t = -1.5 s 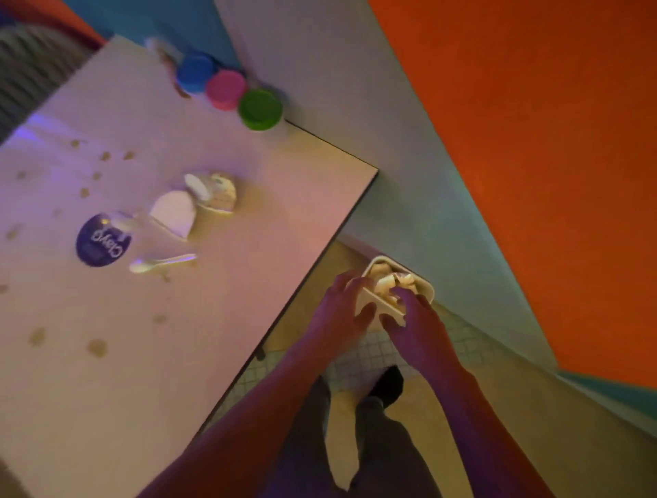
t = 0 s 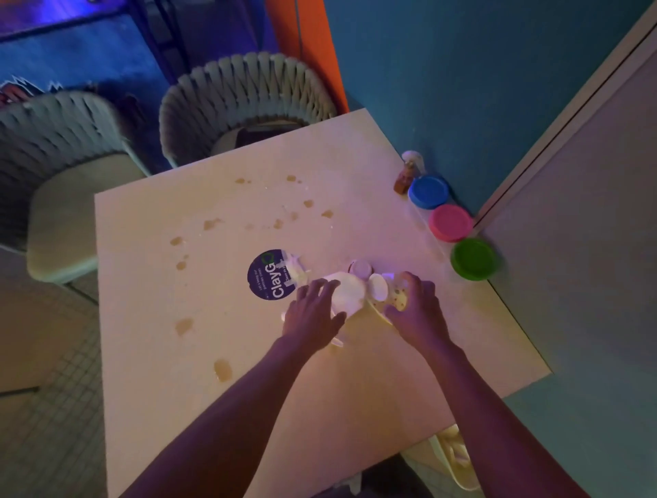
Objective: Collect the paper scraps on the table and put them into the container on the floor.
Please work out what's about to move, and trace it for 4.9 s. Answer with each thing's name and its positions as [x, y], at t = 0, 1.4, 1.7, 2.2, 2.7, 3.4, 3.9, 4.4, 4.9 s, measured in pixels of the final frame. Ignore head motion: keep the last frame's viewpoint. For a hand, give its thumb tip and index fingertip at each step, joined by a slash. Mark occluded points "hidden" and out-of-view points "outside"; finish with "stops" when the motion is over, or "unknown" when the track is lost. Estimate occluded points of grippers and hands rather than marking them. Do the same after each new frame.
plain flattened paper cup: [347, 293] [324, 294] [316, 282] [318, 285] [316, 305] [292, 334] [294, 337] [291, 346] [284, 352]
dotted flattened paper cup: [395, 298] [385, 282] [369, 274] [341, 292] [331, 319] [302, 352] [307, 356] [303, 363] [298, 371]
small white sauce cup: [360, 270] [360, 270] hidden hidden hidden [353, 271] [357, 283] [316, 312] [320, 315]
left hand: [343, 314]/[336, 280] [326, 298]/[317, 283] [318, 284]/[306, 273] [328, 288]/[314, 261] [329, 310]/[318, 279] [303, 340]/[287, 315] [305, 346]/[293, 319] [303, 354]/[288, 328] [297, 361]/[283, 337]
right hand: [387, 309]/[399, 279] [400, 279]/[385, 262] [391, 274]/[375, 257] [339, 287]/[335, 271] [336, 304]/[320, 279] [356, 285]/[349, 263] [360, 290]/[356, 280] [318, 323]/[312, 299] [327, 320]/[319, 307]

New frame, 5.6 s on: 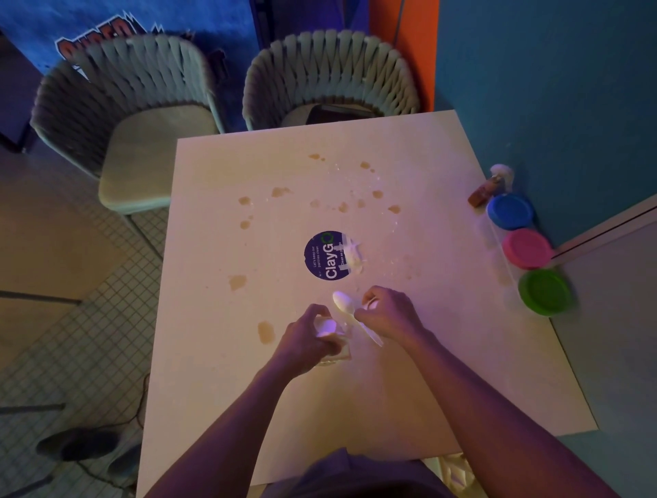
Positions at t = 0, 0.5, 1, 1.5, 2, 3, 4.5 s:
plain flattened paper cup: [330, 335] [323, 338] [315, 341] [331, 342] [410, 393] outside [451, 452]
dotted flattened paper cup: [337, 355] [330, 358] [323, 362] [337, 363] [412, 416] outside [444, 455]
white plastic spoon: [356, 317] [353, 311] [349, 312] [373, 316] [459, 388] outside [465, 468]
left hand: [338, 347]/[331, 319] [329, 350]/[323, 323] [324, 354]/[318, 327] [345, 356]/[337, 329] [415, 410]/[417, 377] outside [442, 452]/[463, 448]
right hand: [356, 313]/[364, 305] [360, 319]/[366, 310] [353, 324]/[365, 309] [376, 332]/[381, 325] [452, 405]/[457, 397] outside [458, 459]/[458, 467]

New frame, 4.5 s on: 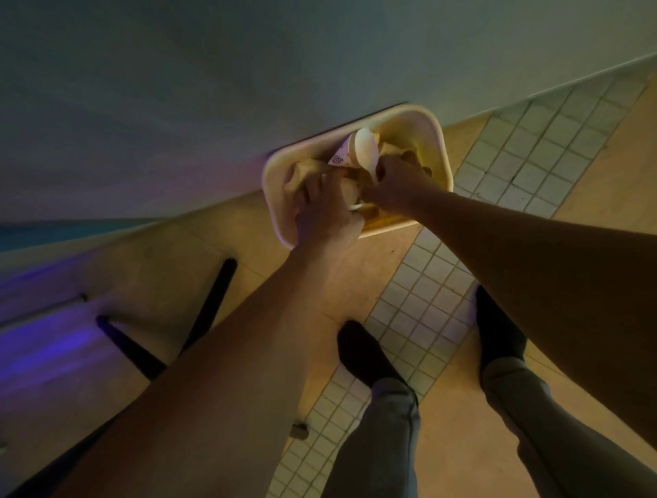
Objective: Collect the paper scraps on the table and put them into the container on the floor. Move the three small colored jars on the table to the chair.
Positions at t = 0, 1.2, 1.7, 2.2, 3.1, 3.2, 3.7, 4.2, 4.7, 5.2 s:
white plastic spoon: [371, 164] [350, 127] hidden hidden hidden hidden hidden hidden hidden hidden
left hand: [349, 212]/[338, 168] [313, 322]/[229, 206] unknown
right hand: [354, 182]/[376, 174] [404, 312]/[399, 185] unknown

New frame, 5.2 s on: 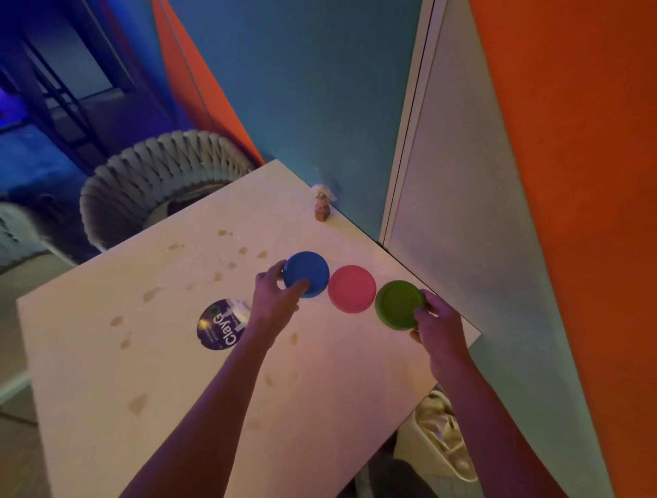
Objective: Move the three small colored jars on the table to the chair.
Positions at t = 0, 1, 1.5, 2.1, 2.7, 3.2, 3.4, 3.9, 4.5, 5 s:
set of three jars with blue, pink and green lids: [352, 290] [268, 462] outside outside outside outside outside outside outside outside
left hand: [307, 280]/[289, 262] outside/[157, 473] outside outside outside outside outside outside outside outside
right hand: [417, 308]/[420, 288] [355, 432]/[362, 400] outside/[184, 456] outside outside outside outside outside outside [1, 250]/[21, 237]

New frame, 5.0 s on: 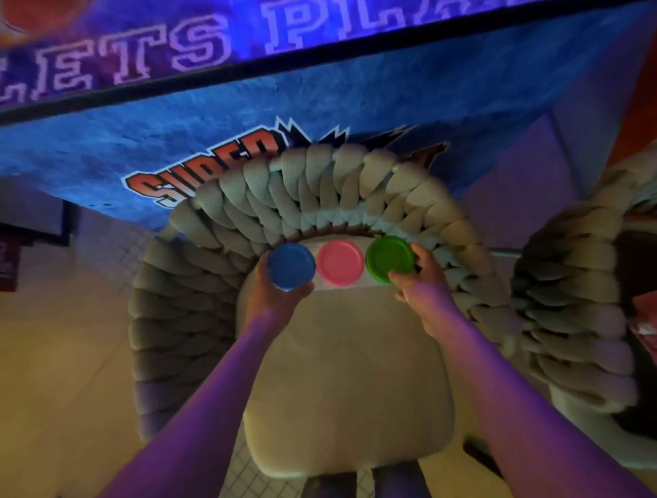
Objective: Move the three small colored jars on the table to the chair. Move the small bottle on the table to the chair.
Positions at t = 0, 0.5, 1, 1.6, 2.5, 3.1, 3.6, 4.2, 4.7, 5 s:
set of three jars with blue, pink and green lids: [340, 264] [328, 238] stops
left hand: [312, 287]/[272, 257] [308, 258]/[280, 233] [308, 255]/[270, 233] [395, 353]/[380, 302] outside unknown
right hand: [387, 272]/[408, 243] [367, 244]/[383, 223] [371, 251]/[393, 225] [476, 357]/[479, 328] outside unknown

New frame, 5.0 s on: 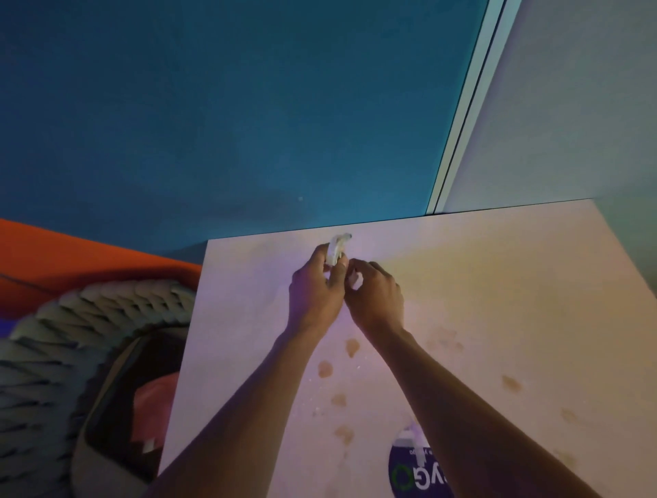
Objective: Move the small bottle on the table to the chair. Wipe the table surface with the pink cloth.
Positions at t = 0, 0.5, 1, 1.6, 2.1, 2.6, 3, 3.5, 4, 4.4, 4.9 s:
small spray bottle: [341, 262] [324, 373] outside outside outside outside outside outside outside stops
left hand: [344, 256]/[333, 245] [326, 382]/[315, 359] outside outside unknown
right hand: [343, 274]/[344, 270] [333, 393]/[326, 383] outside outside outside outside outside outside outside outside outside

